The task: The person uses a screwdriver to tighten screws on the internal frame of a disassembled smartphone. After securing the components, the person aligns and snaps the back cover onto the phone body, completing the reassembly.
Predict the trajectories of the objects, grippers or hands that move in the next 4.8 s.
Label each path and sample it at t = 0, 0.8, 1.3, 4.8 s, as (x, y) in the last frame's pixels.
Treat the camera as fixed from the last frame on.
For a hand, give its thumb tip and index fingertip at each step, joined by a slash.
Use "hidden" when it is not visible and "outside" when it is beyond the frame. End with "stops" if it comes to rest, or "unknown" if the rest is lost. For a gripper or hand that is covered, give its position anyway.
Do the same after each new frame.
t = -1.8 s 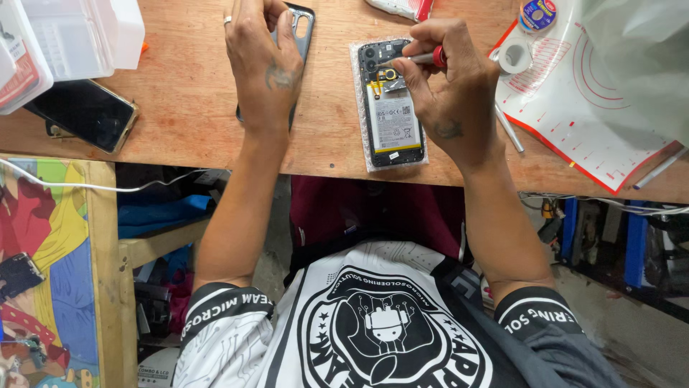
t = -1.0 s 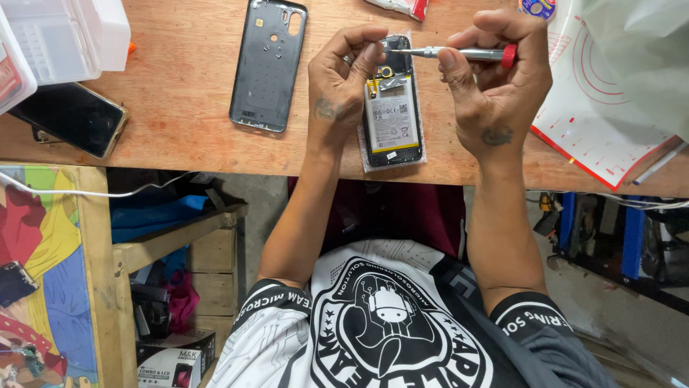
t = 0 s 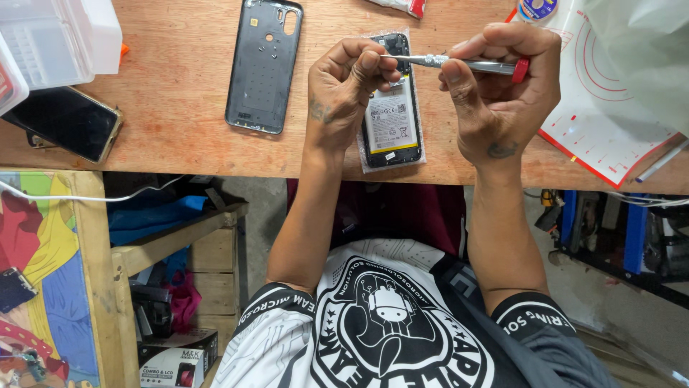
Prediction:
silver precision screwdriver with red cap: (458, 64) (452, 49) (454, 19) (415, 15)
left hand: (373, 55)/(383, 54) (385, 58)/(378, 35) (411, 97)/(409, 76) (302, 49)/(305, 38)
right hand: (447, 62)/(493, 40) (439, 51)/(483, 22) (442, 22)/(455, 14) (438, 7)/(440, 15)

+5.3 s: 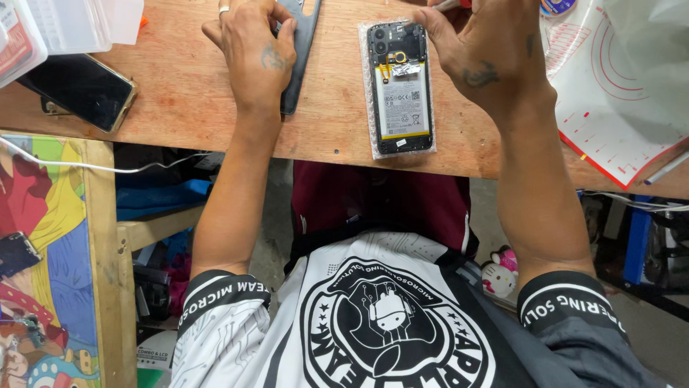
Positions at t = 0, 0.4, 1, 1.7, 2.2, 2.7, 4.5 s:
silver precision screwdriver with red cap: (448, 4) (424, 2) (442, 13) (436, 10) (443, 16) (453, 18) hidden
left hand: (293, 20)/(285, 29) (330, 3)/(338, 15) (356, 20)/(370, 22) (354, 15)/(372, 25) (355, 18)/(370, 27) (375, 24)/(380, 30) (394, 77)/(391, 58)
right hand: (429, 18)/(445, 5) (432, 5)/(462, 11) (425, 21)/(443, 9) (422, 21)/(444, 4) (433, 30)/(447, 11) (438, 27)/(453, 16) unknown

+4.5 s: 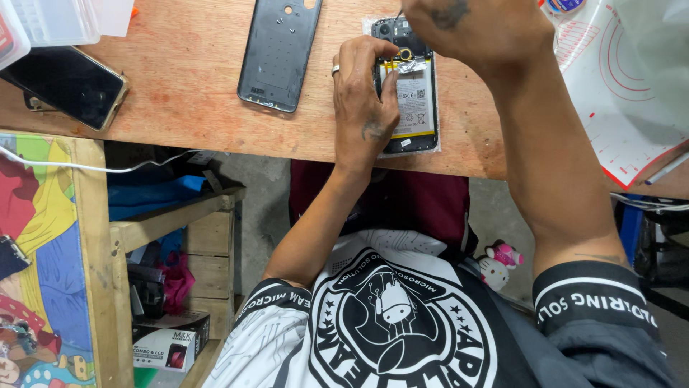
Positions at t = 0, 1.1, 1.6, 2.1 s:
left hand: (395, 73)/(393, 53) (396, 71)/(393, 53) (337, 44)/(342, 34) (293, 28)/(287, 23)

